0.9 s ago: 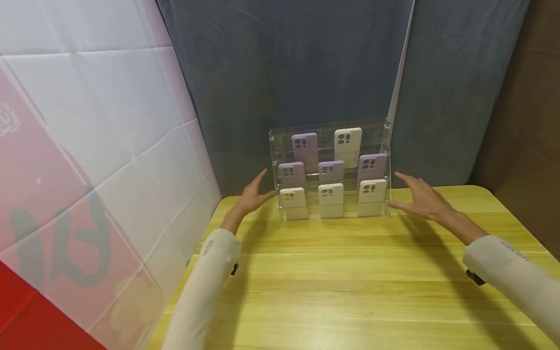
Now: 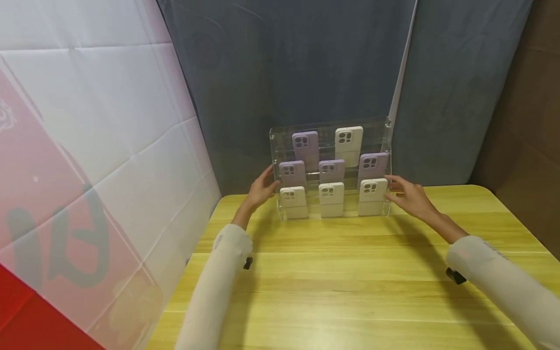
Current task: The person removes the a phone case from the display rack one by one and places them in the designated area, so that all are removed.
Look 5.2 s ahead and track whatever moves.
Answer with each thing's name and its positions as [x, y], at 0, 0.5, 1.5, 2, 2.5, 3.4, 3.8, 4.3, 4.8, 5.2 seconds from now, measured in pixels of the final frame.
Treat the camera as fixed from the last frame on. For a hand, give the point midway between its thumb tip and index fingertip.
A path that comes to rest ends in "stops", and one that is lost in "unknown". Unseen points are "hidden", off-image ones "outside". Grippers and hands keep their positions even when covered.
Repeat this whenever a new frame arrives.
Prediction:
white phone case: [372, 196] [373, 197] [374, 188] [372, 184] [361, 193] [328, 212] [310, 223] [297, 228] [287, 234] [280, 239]
right hand: [371, 185] [371, 185] [373, 177] [372, 170] [361, 177] [325, 193] [307, 202] [293, 207] [284, 212] [279, 217]

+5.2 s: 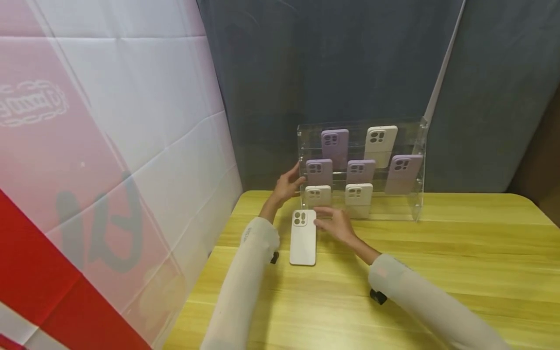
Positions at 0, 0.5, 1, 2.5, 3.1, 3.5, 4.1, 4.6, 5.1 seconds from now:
white phone case: [304, 237] [295, 243] [291, 246] stops
right hand: [302, 215] [296, 222] [294, 225] [297, 227] [313, 224] [329, 222] [351, 216] [363, 203] [362, 195]

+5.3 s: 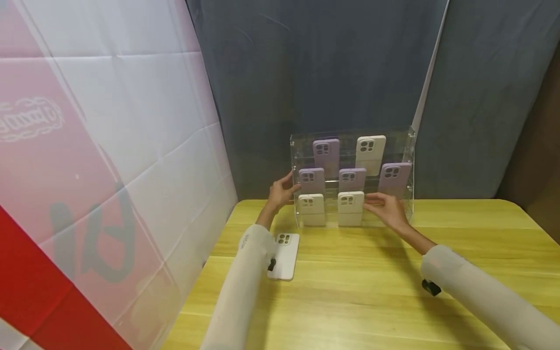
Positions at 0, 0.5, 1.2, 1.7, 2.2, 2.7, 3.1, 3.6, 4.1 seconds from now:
white phone case: [350, 209] [350, 209] [348, 204] [345, 200] [343, 198] [338, 201] [333, 208] [328, 218] [320, 229]
right hand: [352, 201] [349, 199] [346, 195] [345, 191] [342, 189] [337, 191] [333, 195] [327, 202] [319, 212]

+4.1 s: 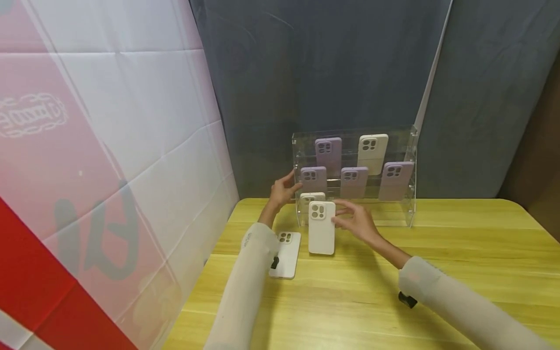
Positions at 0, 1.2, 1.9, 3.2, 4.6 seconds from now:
white phone case: [322, 227] [314, 240] [312, 249] [310, 254] [310, 255]
right hand: [320, 210] [313, 221] [312, 229] [310, 237] [317, 219]

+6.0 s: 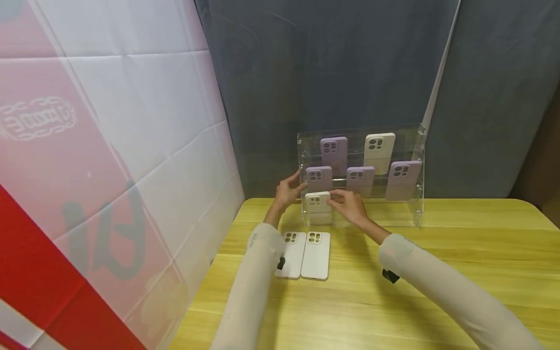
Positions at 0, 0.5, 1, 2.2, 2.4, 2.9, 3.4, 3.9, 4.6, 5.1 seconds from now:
white phone case: [318, 208] [319, 203] [326, 198] [338, 218] [339, 222] [342, 228] [342, 228] [342, 244] [342, 253] [342, 253]
right hand: [315, 197] [316, 192] [324, 188] [337, 204] [338, 207] [340, 210] [339, 208] [340, 220] [340, 230] [340, 233]

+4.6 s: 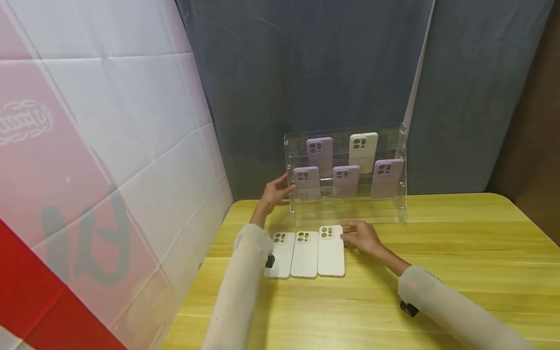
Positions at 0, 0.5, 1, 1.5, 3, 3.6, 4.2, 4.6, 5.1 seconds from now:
right hand: [328, 229] [328, 231] [329, 233] [329, 234] [369, 204] [388, 181] [387, 168] [384, 167] [385, 161]

